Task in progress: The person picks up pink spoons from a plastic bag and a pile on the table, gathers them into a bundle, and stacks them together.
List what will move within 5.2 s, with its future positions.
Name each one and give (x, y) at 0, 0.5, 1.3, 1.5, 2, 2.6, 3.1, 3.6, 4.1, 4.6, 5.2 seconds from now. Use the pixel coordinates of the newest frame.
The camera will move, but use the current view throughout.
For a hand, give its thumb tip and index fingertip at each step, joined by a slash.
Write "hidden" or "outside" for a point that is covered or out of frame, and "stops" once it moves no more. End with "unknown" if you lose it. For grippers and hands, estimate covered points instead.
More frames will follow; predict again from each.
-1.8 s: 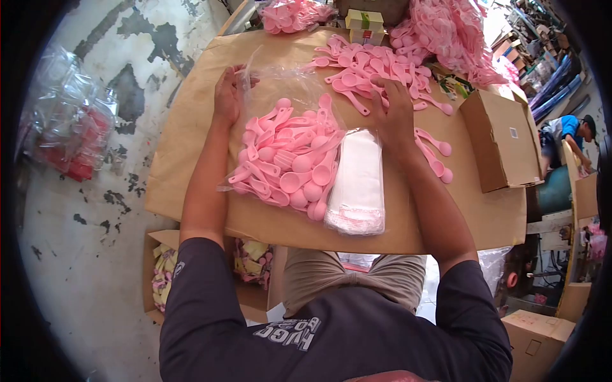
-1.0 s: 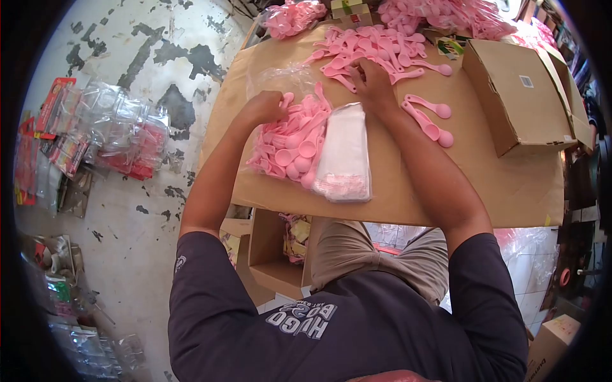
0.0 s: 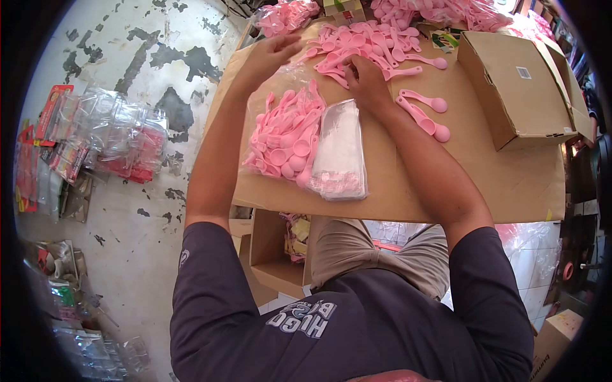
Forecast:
clear plastic bag of pink spoons: (285, 132) (285, 132) (285, 132) (285, 132) (285, 132) (285, 132) (289, 132) (255, 132) (253, 132) (238, 145) (230, 151)
small bunch of pink spoons: hidden (269, 103) (248, 109) (265, 89) hidden hidden hidden hidden hidden hidden hidden
left hand: (299, 42)/(298, 41) (266, 126)/(277, 103) (259, 98)/(265, 95) (277, 83)/(280, 87) (302, 45)/(300, 35) (283, 107)/(289, 86) (298, 144)/(287, 139) (219, 153)/(216, 152) (264, 158)/(264, 139) (218, 165)/(223, 154) (279, 139)/(284, 121)

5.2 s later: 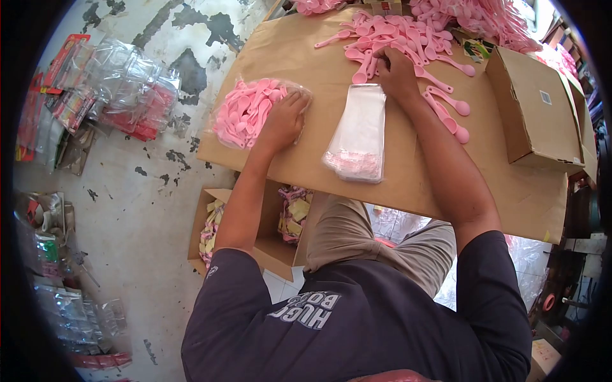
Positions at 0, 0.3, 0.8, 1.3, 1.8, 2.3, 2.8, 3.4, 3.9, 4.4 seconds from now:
few nested pink spoons: hidden hidden hidden hidden (226, 119) (262, 75) (336, 64) (335, 69) stops
left hand: (300, 111)/(309, 94) (276, 145)/(295, 133) (246, 139)/(251, 126) (240, 133)/(237, 120) (229, 119)/(231, 112) (275, 74)/(273, 67) (339, 55)/(336, 56) (252, 77)/(246, 77) (248, 113)/(249, 103) (220, 98)/(222, 92)

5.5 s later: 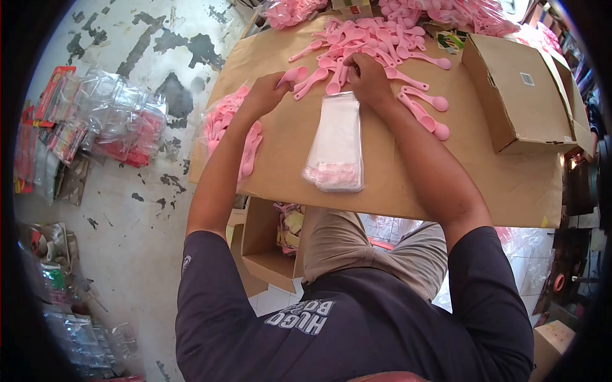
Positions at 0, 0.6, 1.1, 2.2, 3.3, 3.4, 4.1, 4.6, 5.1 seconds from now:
few nested pink spoons: (310, 82) (310, 82) (311, 83) (312, 78) (319, 72) (313, 79) stops
pink plastic spoon: (292, 76) (304, 63) (311, 65) (312, 73) (317, 71) (312, 75) stops
three pink spoons: hidden hidden hidden hidden hidden hidden hidden (226, 115) (201, 110)
left hand: (292, 82)/(292, 80) (313, 72)/(300, 67) (321, 73)/(305, 69) (321, 78)/(308, 71) (315, 76)/(312, 64) (285, 78)/(282, 73) (234, 126)/(244, 113) (226, 126)/(229, 115) (205, 115)/(211, 118)

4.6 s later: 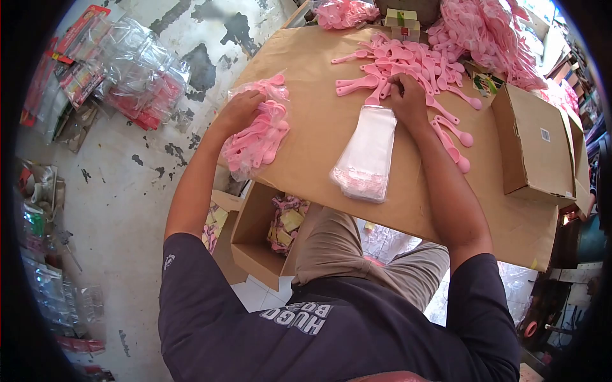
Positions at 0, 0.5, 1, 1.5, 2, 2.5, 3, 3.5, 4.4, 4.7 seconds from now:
three pink spoons: (260, 97) (238, 85) (282, 70) (358, 62) hidden hidden hidden hidden hidden hidden
pink plastic spoon: hidden hidden hidden hidden hidden hidden (259, 102) (308, 53) hidden hidden
left hand: (257, 109)/(263, 99) (242, 91)/(247, 96) (279, 74)/(293, 75) (358, 55)/(354, 57) (272, 61)/(274, 65) (267, 121)/(274, 113) (257, 110)/(260, 103) (315, 54)/(316, 54) (256, 97)/(263, 84) (256, 100)/(264, 84)

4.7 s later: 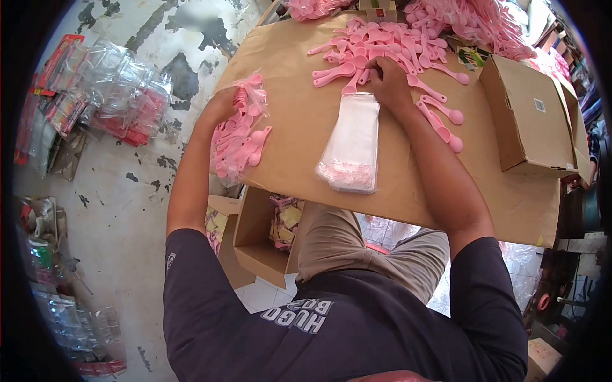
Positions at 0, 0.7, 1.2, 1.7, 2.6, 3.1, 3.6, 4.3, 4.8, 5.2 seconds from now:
stack of nested pink spoons: (240, 97) (237, 101) (239, 100) (234, 97) (215, 88) (208, 115) (275, 211) (352, 279) (338, 268) (328, 264)
pink plastic spoon: hidden hidden hidden hidden (188, 75) (158, 102) (226, 162) (369, 241) (376, 251) (357, 252)
left hand: (237, 103)/(242, 85) (237, 112)/(240, 90) (240, 116)/(239, 91) (239, 106)/(239, 84) (209, 80)/(206, 68) (176, 110)/(191, 88) (237, 195)/(267, 165) (357, 265)/(372, 249) (321, 243)/(353, 237) (309, 241)/(341, 229)
right hand: (372, 68)/(370, 64) (372, 68)/(370, 64) (373, 69)/(370, 64) (372, 70)/(369, 65) (372, 66)/(369, 58) (356, 47)/(352, 40) (361, 26)/(361, 32) (356, 243)/(347, 245) (371, 256)/(370, 251) (351, 260)/(357, 253)

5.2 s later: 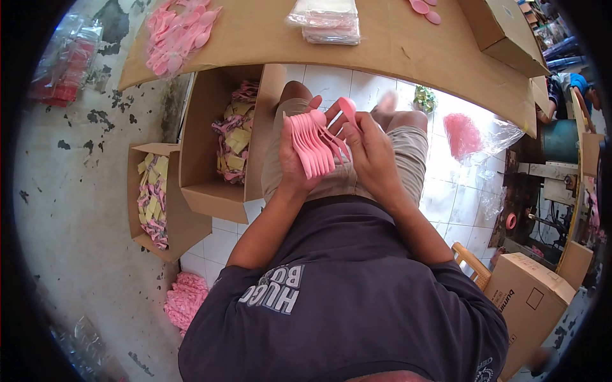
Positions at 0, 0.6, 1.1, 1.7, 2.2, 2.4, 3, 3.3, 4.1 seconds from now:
pink plastic spoon: (350, 115) (350, 137) (360, 117) hidden hidden hidden hidden hidden hidden
pink plastic spoon: hidden hidden (338, 138) (320, 133) (337, 117) (338, 125) (352, 128) (345, 129) (382, 95)
left hand: (282, 112)/(322, 94) (290, 111)/(333, 92) (292, 112)/(335, 97) (269, 113)/(313, 86) (279, 110)/(321, 82) (279, 113)/(322, 83) (288, 112)/(332, 85) unknown
right hand: (346, 126)/(348, 120) (341, 137)/(344, 121) (369, 119)/(372, 95) (383, 43)/(378, 33) (339, 140)/(349, 128) (331, 150)/(338, 140) (344, 140)/(350, 137) (339, 145)/(351, 140) (374, 108)/(374, 96)

